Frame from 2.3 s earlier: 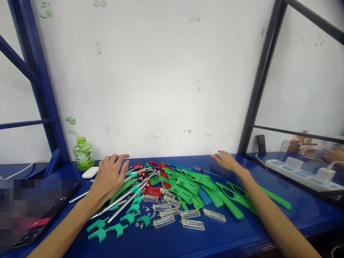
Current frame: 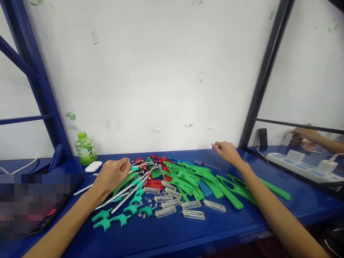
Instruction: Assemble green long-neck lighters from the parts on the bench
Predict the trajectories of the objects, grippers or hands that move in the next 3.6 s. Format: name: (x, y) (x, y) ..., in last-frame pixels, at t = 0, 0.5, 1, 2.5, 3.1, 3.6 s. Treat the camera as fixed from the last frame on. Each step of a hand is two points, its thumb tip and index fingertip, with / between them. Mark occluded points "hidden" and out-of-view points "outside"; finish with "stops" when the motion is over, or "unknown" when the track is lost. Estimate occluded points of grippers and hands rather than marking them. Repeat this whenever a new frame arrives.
left hand: (133, 163)/(129, 155) (134, 168)/(132, 159) (134, 172)/(133, 164) (140, 176)/(133, 175) (142, 176)/(132, 177) (141, 177)/(132, 178)

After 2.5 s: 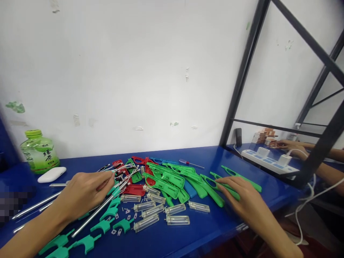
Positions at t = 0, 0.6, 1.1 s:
right hand: (218, 186)/(214, 185) (184, 174)/(181, 178) (183, 177)/(182, 181)

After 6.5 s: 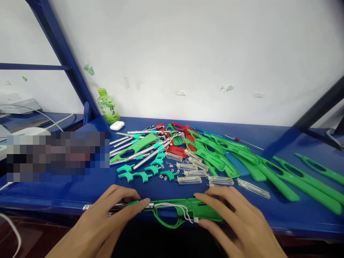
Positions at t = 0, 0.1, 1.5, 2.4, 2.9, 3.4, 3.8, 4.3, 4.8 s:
metal neck tube with teal collar and wires: (128, 206) (125, 206) (132, 198) (113, 197) (153, 199) (150, 198) (120, 198) (123, 199) (126, 198)
teal plastic trigger: (169, 175) (169, 175) (169, 175) (169, 175) (170, 175) (171, 192) (171, 208) (176, 208) (180, 210)
left hand: (119, 213)/(147, 204) (118, 214)/(146, 203) (132, 203)/(150, 198) (178, 172)/(182, 180) (166, 166)/(163, 173) (160, 188)/(161, 189) (142, 203)/(165, 200) (157, 200)/(170, 201) (158, 200)/(173, 206)
right hand: (205, 213)/(197, 197) (205, 214)/(196, 197) (198, 209)/(188, 206) (194, 210)/(185, 206) (197, 210)/(188, 206) (198, 209)/(189, 207) (199, 210)/(190, 208) (196, 210)/(189, 209) (193, 214)/(188, 213)

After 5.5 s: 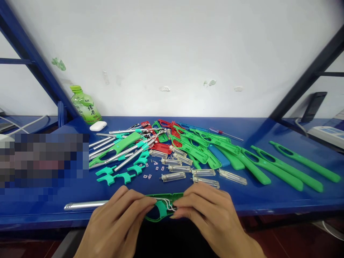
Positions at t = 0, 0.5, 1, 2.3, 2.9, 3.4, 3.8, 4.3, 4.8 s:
metal neck tube with teal collar and wires: (101, 204) (101, 204) (97, 203) (85, 204) (87, 204) (89, 203) (91, 203) (98, 202) (100, 203)
right hand: (175, 206)/(174, 210) (168, 218)/(169, 192) (162, 210)/(159, 198) (164, 209)/(161, 197) (165, 208)/(159, 197) (163, 206)/(159, 198) (173, 209)/(166, 192) (183, 204)/(174, 208) (180, 209)/(174, 210)

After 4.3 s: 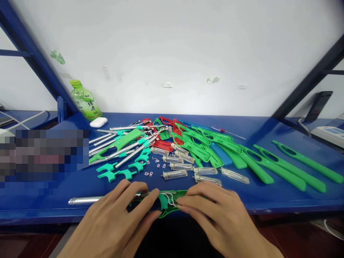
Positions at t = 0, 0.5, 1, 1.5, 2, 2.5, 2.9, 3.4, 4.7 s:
metal neck tube with teal collar and wires: (99, 199) (100, 199) (105, 199) (114, 197) (116, 197) (111, 197) (125, 199) (114, 196) (117, 191)
left hand: (152, 205)/(160, 194) (153, 207)/(160, 193) (150, 211)/(153, 186) (128, 206)/(140, 202) (128, 203)/(143, 206) (134, 199)/(142, 203) (137, 201)/(142, 195) (131, 200)/(145, 199) (111, 198)/(148, 190)
right hand: (186, 203)/(176, 206) (182, 207)/(176, 207) (183, 208)/(176, 209) (183, 207)/(177, 208) (182, 207)/(177, 209) (182, 209)/(178, 208) (182, 209)/(177, 208) (182, 209)/(177, 209) (184, 204)/(177, 204)

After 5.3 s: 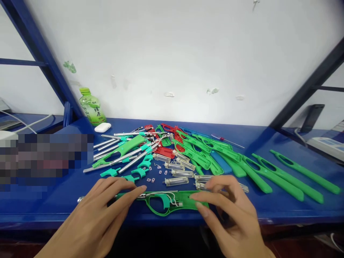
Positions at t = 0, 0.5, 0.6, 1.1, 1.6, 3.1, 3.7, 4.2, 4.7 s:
left hand: (124, 200)/(144, 189) (114, 195)/(136, 179) (115, 194)/(131, 178) (110, 196)/(128, 186) (96, 177)/(104, 171) unknown

